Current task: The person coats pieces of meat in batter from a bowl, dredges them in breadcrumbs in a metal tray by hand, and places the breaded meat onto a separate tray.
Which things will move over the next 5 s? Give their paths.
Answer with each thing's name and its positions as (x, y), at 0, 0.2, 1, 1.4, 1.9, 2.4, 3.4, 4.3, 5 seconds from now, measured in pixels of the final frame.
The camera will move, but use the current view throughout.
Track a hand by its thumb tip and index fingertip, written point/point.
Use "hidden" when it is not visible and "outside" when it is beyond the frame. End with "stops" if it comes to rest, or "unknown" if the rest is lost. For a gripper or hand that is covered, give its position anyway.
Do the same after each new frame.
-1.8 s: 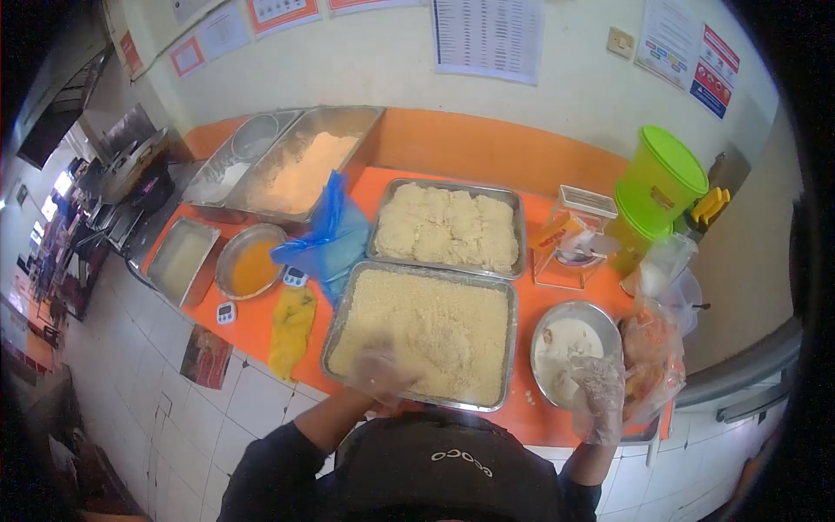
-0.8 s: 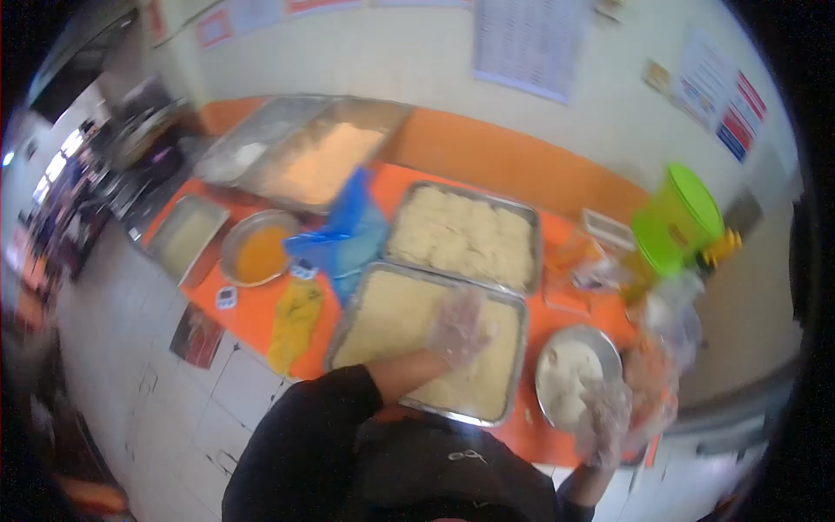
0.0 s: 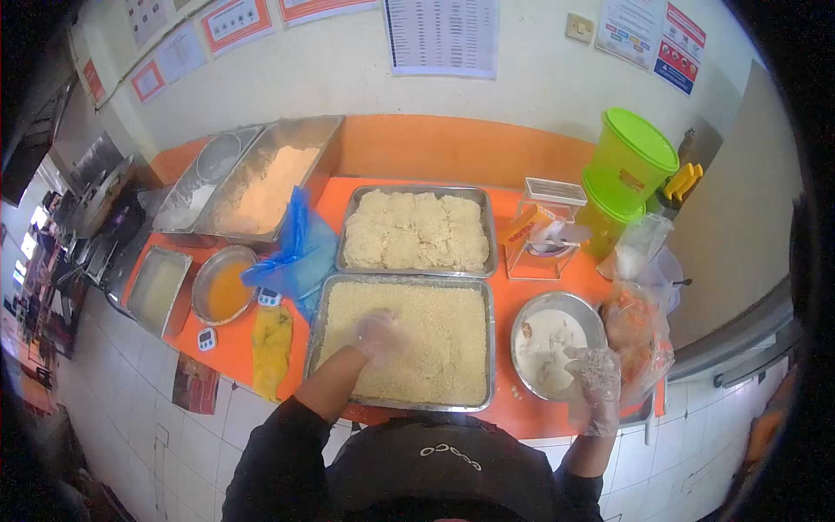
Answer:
meat cutlet: (407, 350) (410, 348) (406, 234) (401, 239) hidden hidden hidden hidden hidden
meat cutlet: (555, 364) (555, 364) (555, 364) (555, 364) (555, 364) (557, 359) (562, 349) (558, 360) (556, 359)
left hand: (409, 340)/(395, 316) (405, 350)/(397, 321) (405, 243)/(408, 223) (419, 236)/(406, 213) (369, 282)/(366, 258) (281, 365)/(284, 358) (283, 360)/(291, 353) stops
right hand: (574, 369)/(577, 361) (569, 370)/(573, 360) (580, 374)/(589, 363) (577, 372)/(582, 364) (577, 320)/(578, 308) (547, 292)/(549, 279) (589, 336)/(584, 324) (559, 346)/(558, 332) (574, 348)/(574, 333)

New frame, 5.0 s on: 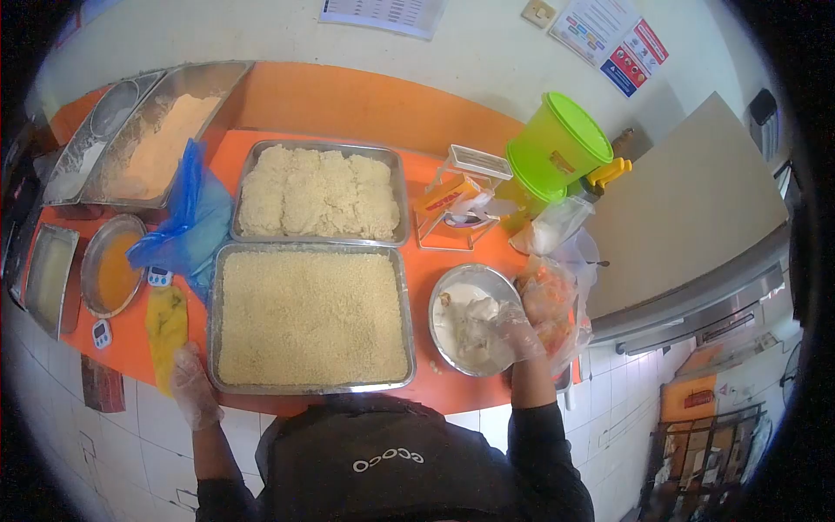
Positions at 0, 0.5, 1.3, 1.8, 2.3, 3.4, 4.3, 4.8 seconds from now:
meat cutlet: (472, 331) (481, 344) (477, 335) (483, 332) (485, 327) (475, 332) (492, 324) (467, 326)
left hand: (184, 354)/(194, 349) (186, 353)/(196, 349) (185, 353)/(195, 355) (182, 360)/(190, 353) (193, 363)/(195, 355) (199, 367)/(203, 367) (210, 367)/(206, 363) (202, 366)/(208, 364)
right hand: (493, 322)/(491, 306) (503, 351)/(502, 330) (476, 321)/(477, 314) (482, 313)/(484, 308) (477, 324)/(479, 320) (486, 326)/(475, 317) (512, 322)/(503, 311) (482, 323)/(474, 318)

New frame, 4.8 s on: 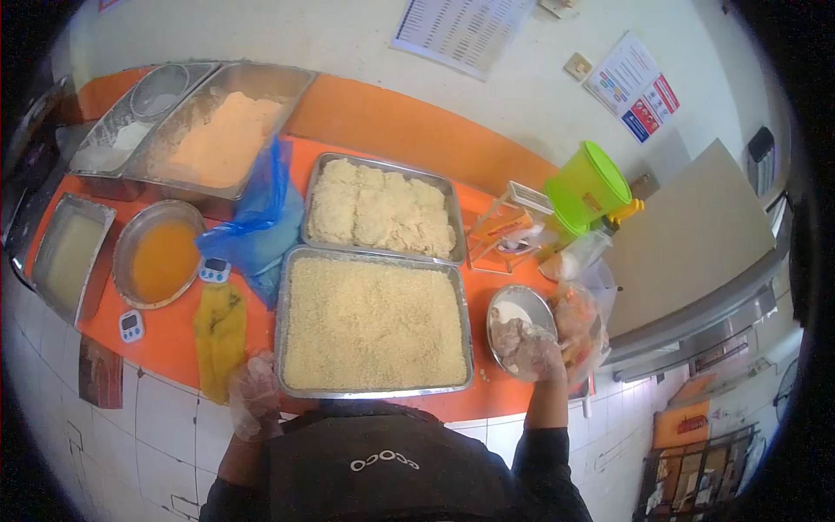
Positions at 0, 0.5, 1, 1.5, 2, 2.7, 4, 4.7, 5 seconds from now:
meat cutlet: (509, 339) (400, 297) (387, 340) (387, 340) (387, 340) (387, 340) (393, 330) (377, 317) (387, 320)
left hand: (268, 369)/(273, 367) (272, 371)/(272, 371) (265, 364)/(276, 359) (545, 380)/(543, 368) (509, 410)/(504, 407) (354, 358)/(349, 317) (426, 337)/(411, 298) (398, 307)/(384, 269) (414, 304)/(397, 269)
right hand: (533, 332)/(524, 329) (423, 323)/(417, 314) (489, 336)/(467, 333) (628, 338)/(606, 289) (633, 335)/(620, 299) (610, 347)/(586, 316) (611, 342)/(582, 312) (616, 342)/(585, 311) (616, 342)/(589, 310)

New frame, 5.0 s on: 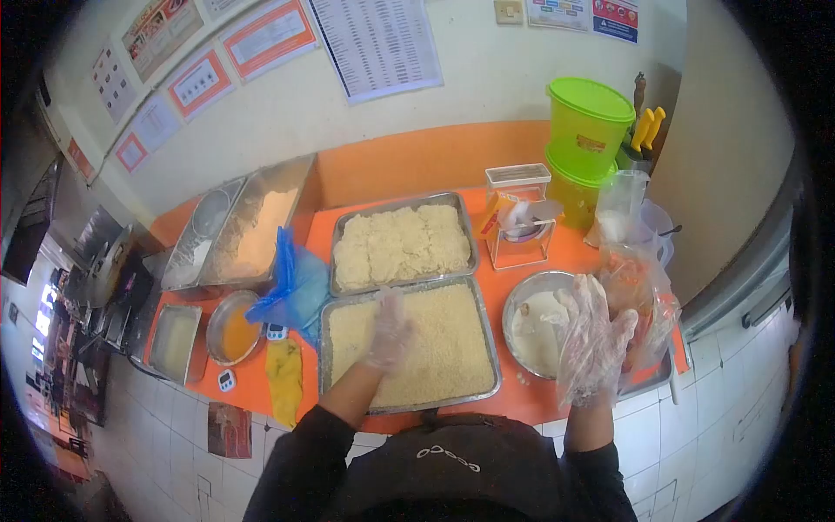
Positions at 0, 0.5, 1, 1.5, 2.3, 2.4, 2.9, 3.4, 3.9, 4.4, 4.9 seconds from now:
meat cutlet: (398, 342) (405, 365) (375, 348) (383, 348) (394, 343) (394, 339) (387, 348) (387, 346) (379, 293) (345, 226) (353, 225)
left hand: (413, 323)/(398, 296) (430, 370)/(424, 366) (371, 355)/(341, 330) (358, 348)/(352, 331) (415, 328)/(392, 299) (415, 327)/(395, 297) (375, 318)/(363, 306) (382, 334)/(377, 328) (384, 282)/(372, 267) (346, 223)/(351, 208) (358, 201)/(346, 195)
right hand: (639, 313)/(594, 280) (629, 314)/(584, 284) (635, 317)/(589, 286) (623, 310)/(579, 285) (626, 311)/(582, 285) (630, 313)/(582, 283) (625, 313)/(576, 283) (625, 325)/(577, 295) (633, 324)/(588, 293) (634, 322)/(592, 294) (627, 326)/(589, 299)

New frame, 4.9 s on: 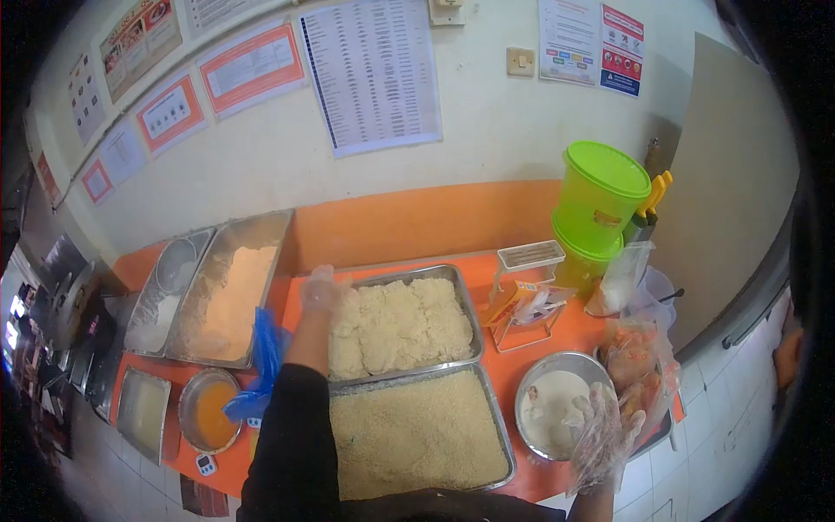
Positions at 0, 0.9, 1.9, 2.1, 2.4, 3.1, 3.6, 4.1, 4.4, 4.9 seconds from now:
meat cutlet: (343, 308) (348, 330) (348, 330) (348, 330) (348, 330) hidden hidden hidden hidden hidden
meat cutlet: (534, 398) (534, 398) (534, 398) (534, 398) (534, 398) (541, 398) (566, 395) (565, 414) (564, 429) (562, 424)
left hand: (346, 277)/(332, 268) (529, 469)/(517, 456) (559, 463)/(568, 453) (555, 465)/(564, 456) (554, 466)/(560, 461) (278, 486)/(278, 481) (303, 479)/(310, 487) stops
right hand: (647, 416)/(608, 390) (657, 407)/(633, 368) (661, 415)/(641, 389) (658, 415)/(640, 383) (641, 397)/(621, 377) (537, 403)/(533, 391) (573, 389)/(567, 380) (574, 412)/(570, 408) (590, 428)/(590, 419) (567, 431)/(573, 419)

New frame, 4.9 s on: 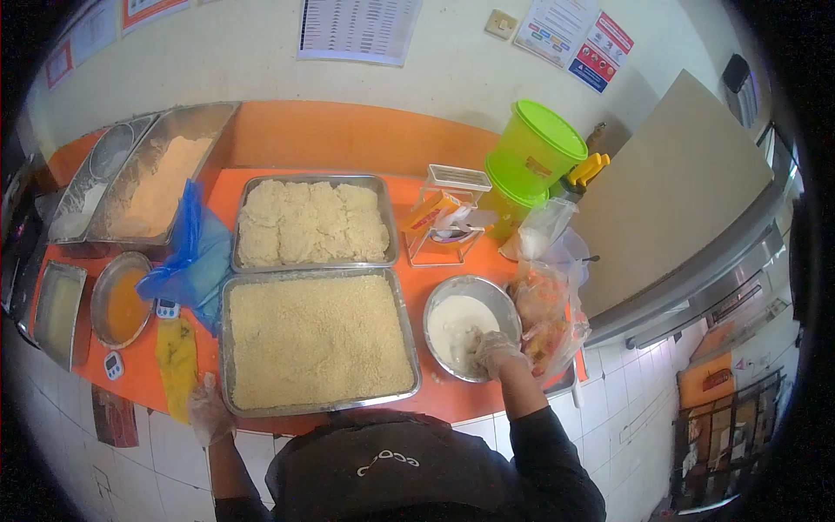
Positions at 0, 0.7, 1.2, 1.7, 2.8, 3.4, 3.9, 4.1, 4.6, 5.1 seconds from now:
right hand: (474, 354)/(480, 345) (496, 339)/(491, 332) (489, 339)/(490, 325) (484, 340)/(484, 330) (474, 347)/(471, 338) (477, 329)/(477, 319) (491, 331)/(480, 329) (503, 349)/(498, 339) (467, 350)/(473, 338) (469, 342)/(474, 332)

